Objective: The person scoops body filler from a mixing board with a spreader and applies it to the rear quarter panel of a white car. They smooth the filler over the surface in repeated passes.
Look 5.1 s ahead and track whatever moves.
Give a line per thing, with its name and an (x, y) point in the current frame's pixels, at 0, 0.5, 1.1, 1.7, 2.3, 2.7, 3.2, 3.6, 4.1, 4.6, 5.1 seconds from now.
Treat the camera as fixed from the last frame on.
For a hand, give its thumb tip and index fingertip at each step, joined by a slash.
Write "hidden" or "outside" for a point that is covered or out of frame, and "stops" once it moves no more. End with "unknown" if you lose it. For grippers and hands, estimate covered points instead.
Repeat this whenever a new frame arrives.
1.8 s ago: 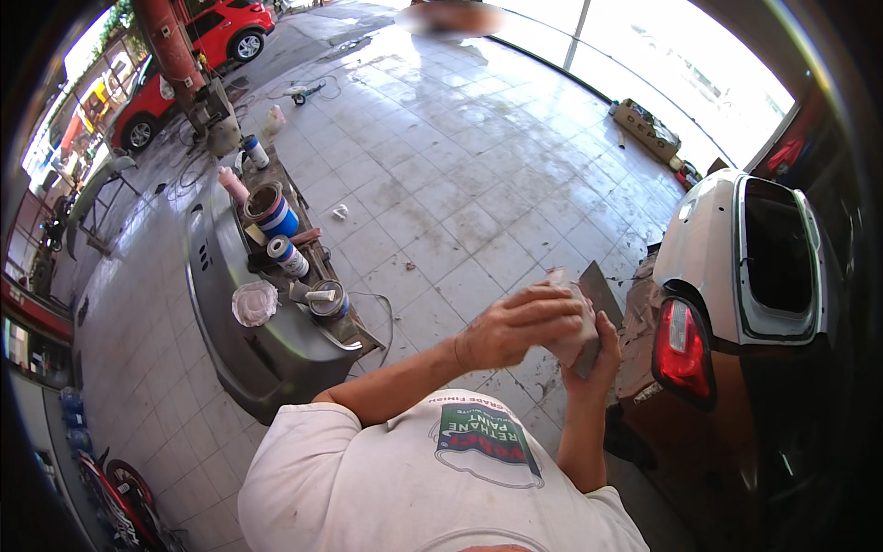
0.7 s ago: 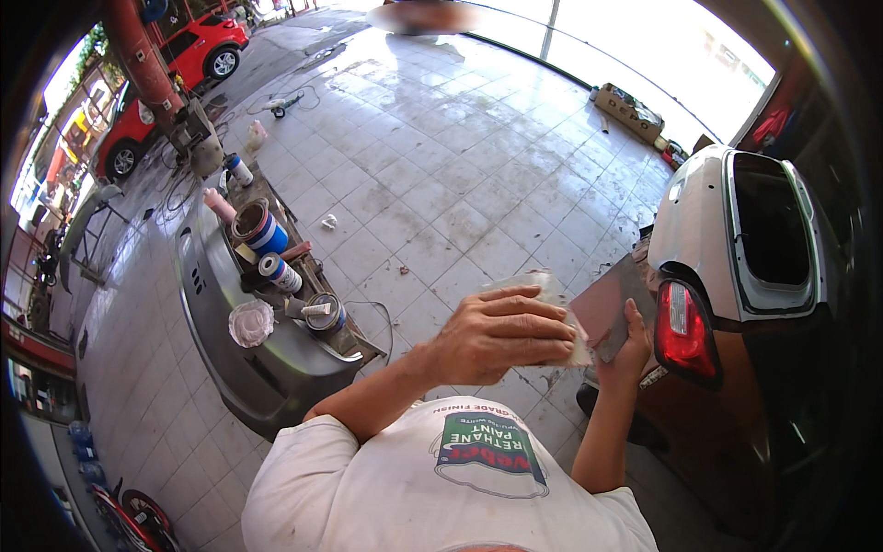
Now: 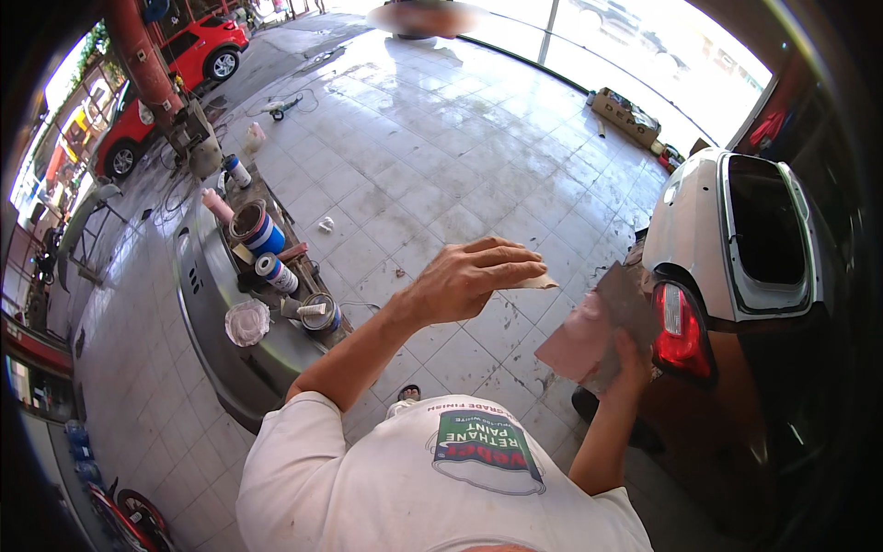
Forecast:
cream-backed filler spreader: (524, 280) (518, 322) (503, 298) (521, 174) (581, 239) (611, 176) (630, 146) (628, 164) (614, 168) (621, 172) (621, 146)
metal mixing board with pink filler: (599, 331) (607, 307) (588, 297) (531, 291) (628, 238) (628, 203) (644, 188) (632, 174) (638, 201) (632, 191) (635, 169)
left hand: (514, 291)/(541, 284) (510, 349)/(535, 349) (488, 286)/(492, 267) (507, 188)/(506, 161) (568, 239)/(586, 235) (603, 185)/(618, 185) (608, 151)/(626, 141) (602, 151)/(622, 154) (603, 168)/(613, 171) (613, 172)/(630, 175) (607, 145)/(623, 144)
right hand: (621, 322)/(616, 302) (628, 304)/(618, 294) (601, 301)/(597, 290) (534, 288)/(527, 286) (649, 237)/(642, 233) (633, 197)/(628, 203) (644, 192)/(638, 181) (649, 178)/(643, 173) (655, 200)/(648, 201) (652, 199)/(648, 188) (644, 165)/(641, 174)

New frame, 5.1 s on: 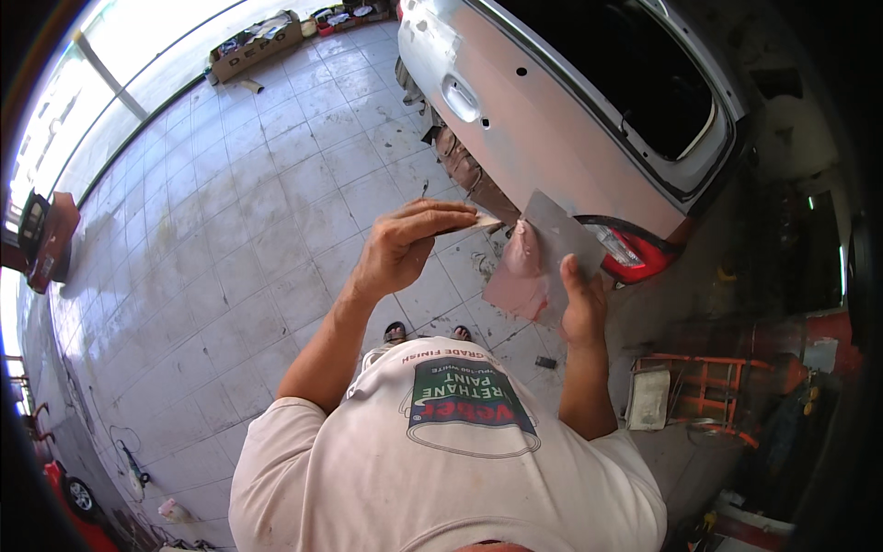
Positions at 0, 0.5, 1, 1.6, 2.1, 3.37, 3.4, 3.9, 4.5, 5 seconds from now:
cream-backed filler spreader: (466, 224) (486, 268) (496, 255) (600, 283) (623, 342) (581, 258) (592, 247) (642, 206) (647, 202) (646, 234)
metal mixing board with pink filler: (542, 259) (561, 259) (519, 295) (631, 315) (649, 320) (702, 315) (702, 313) (700, 306) (698, 297) (700, 304)
left hand: (440, 241)/(477, 229) (473, 310)/(499, 297) (463, 259)/(495, 253) (579, 308)/(609, 302) (614, 352)/(631, 352) (578, 267)/(575, 251) (588, 259)/(586, 242) (630, 205)/(651, 199) (632, 207)/(654, 196) (631, 232)/(651, 227)
right hand: (566, 259)/(542, 241) (580, 254)/(561, 237) (537, 289)/(524, 278) (649, 312)/(635, 292) (670, 310)/(656, 300) (720, 314)/(712, 300) (719, 313)/(710, 299) unknown

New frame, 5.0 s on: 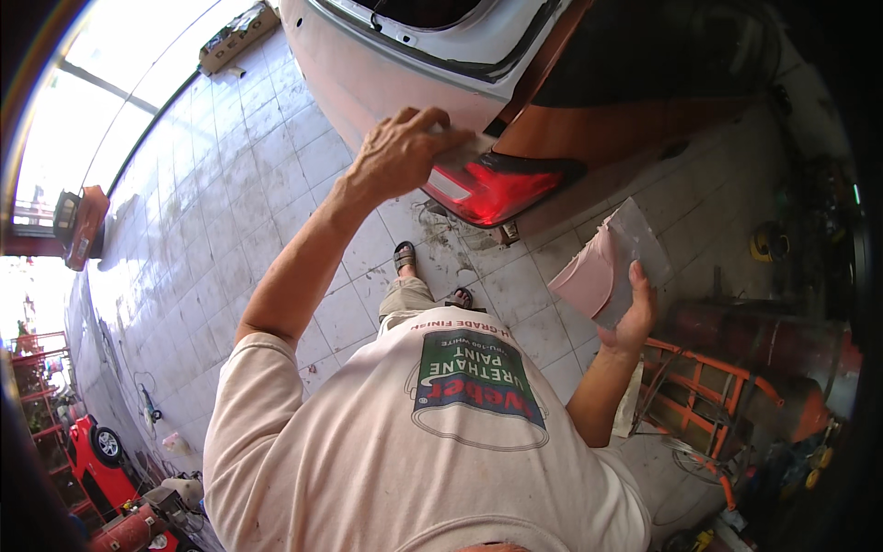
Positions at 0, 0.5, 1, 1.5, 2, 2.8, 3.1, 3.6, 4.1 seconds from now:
cream-backed filler spreader: (462, 146) (462, 149) (463, 171) (437, 121) (399, 78) (451, 103) (433, 173) (413, 256) (329, 213)
metal mixing board with pink filler: (610, 266) (606, 264) (597, 259) (600, 259) (590, 232) (584, 242) (538, 210) (524, 172) (389, 258)
left hand: (427, 148)/(472, 134) (424, 142)/(468, 126) (429, 171)/(473, 157) (410, 136)/(448, 103) (377, 89)/(405, 65) (420, 114)/(458, 92) (403, 185)/(445, 160) (400, 269)/(428, 246) (321, 223)/(340, 198)
right hand: (635, 265)/(625, 236) (636, 262)/(618, 237) (628, 257)/(613, 232) (634, 251)/(614, 226) (622, 227)/(598, 204) (617, 235)/(590, 213) (568, 201)/(544, 192) (539, 159)/(522, 150) (411, 245)/(400, 224)

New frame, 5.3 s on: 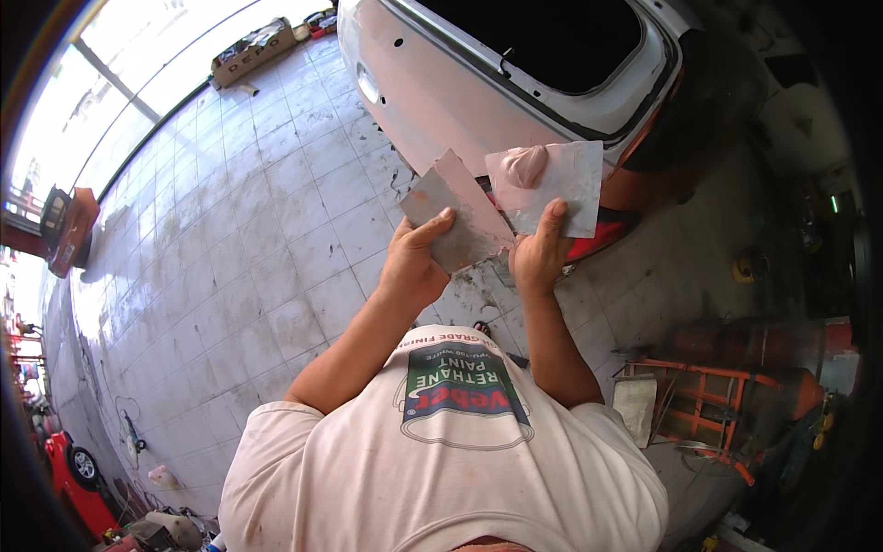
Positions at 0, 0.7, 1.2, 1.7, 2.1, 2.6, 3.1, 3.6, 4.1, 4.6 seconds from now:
cream-backed filler spreader: (455, 214) (500, 256) (412, 281) (443, 274) (532, 286) (530, 283) (551, 176) (559, 160) (563, 219) (577, 177)
metal mixing board with pink filler: (545, 186) (527, 220) (494, 277) (501, 255) (559, 256) (640, 255) (644, 293) (642, 292) (642, 290) (648, 302)
left hand: (443, 209)/(444, 195) (502, 288)/(512, 254) (410, 299)/(420, 283) (454, 304)/(471, 291) (512, 330)/(546, 301) (518, 287)/(536, 270) (521, 175)/(563, 162) (531, 163)/(569, 153) (537, 210)/(576, 199) (553, 185)/(581, 166)
right hand: (552, 201)/(550, 180) (539, 224)/(513, 212) (513, 266)/(492, 253) (503, 262)/(499, 247) (567, 264)/(541, 248) (663, 254)/(650, 241) (665, 287)/(652, 274) (665, 287)/(650, 276) (666, 283)/(649, 270) (673, 292)/(657, 277)

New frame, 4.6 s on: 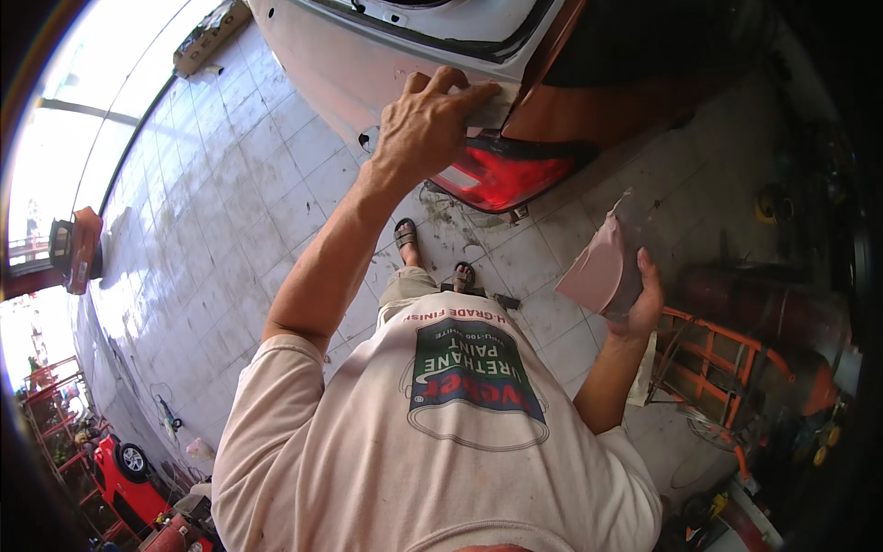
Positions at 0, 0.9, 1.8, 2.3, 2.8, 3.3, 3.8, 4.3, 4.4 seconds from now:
cream-backed filler spreader: (486, 106) (427, 134) (434, 153) (391, 73) (394, 153) (405, 71) (362, 94) (382, 108) (380, 139)
metal mixing board with pink filler: (608, 265) (593, 230) (595, 216) (594, 211) (592, 208) (584, 219) (578, 199) stops
left hand: (452, 122)/(489, 90) (402, 151)/(439, 111) (409, 163)/(447, 134) (366, 81)/(399, 58) (386, 163)/(402, 136) (370, 80)/(403, 55) (347, 106)/(371, 72) (370, 124)/(392, 91) (371, 154)/(391, 122)
right hand: (645, 254)/(624, 230) (635, 214)/(609, 191) (631, 198)/(604, 179) (626, 190)/(596, 170) (618, 188)/(593, 172) (618, 199)/(591, 181) (612, 177)/(582, 162) stops

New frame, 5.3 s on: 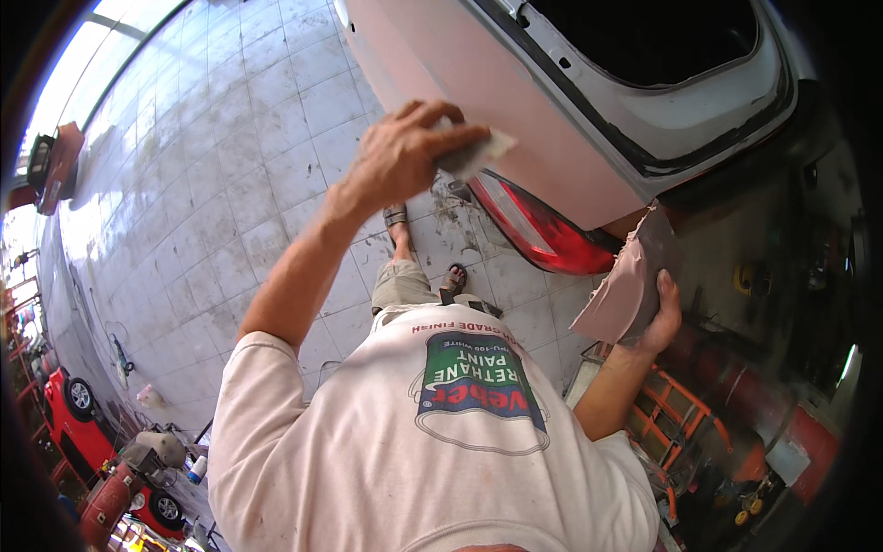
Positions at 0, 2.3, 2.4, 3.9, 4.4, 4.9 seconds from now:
cream-backed filler spreader: (476, 150) outside outside (431, 55) (452, 214) (370, 160)
metal mixing board with pink filler: (625, 280) (670, 300) (670, 305) (623, 333) (596, 288) (487, 203)
left hand: (439, 147)/(485, 128) (388, 12)/outside (394, 12)/outside (407, 64)/(435, 37) (461, 231)/(478, 180) (374, 186)/(393, 141)
right hand: (666, 274)/(642, 245) (703, 297)/(682, 266) (703, 301)/(683, 271) (662, 334)/(647, 297) (654, 301)/(615, 256) (515, 202)/(505, 170)

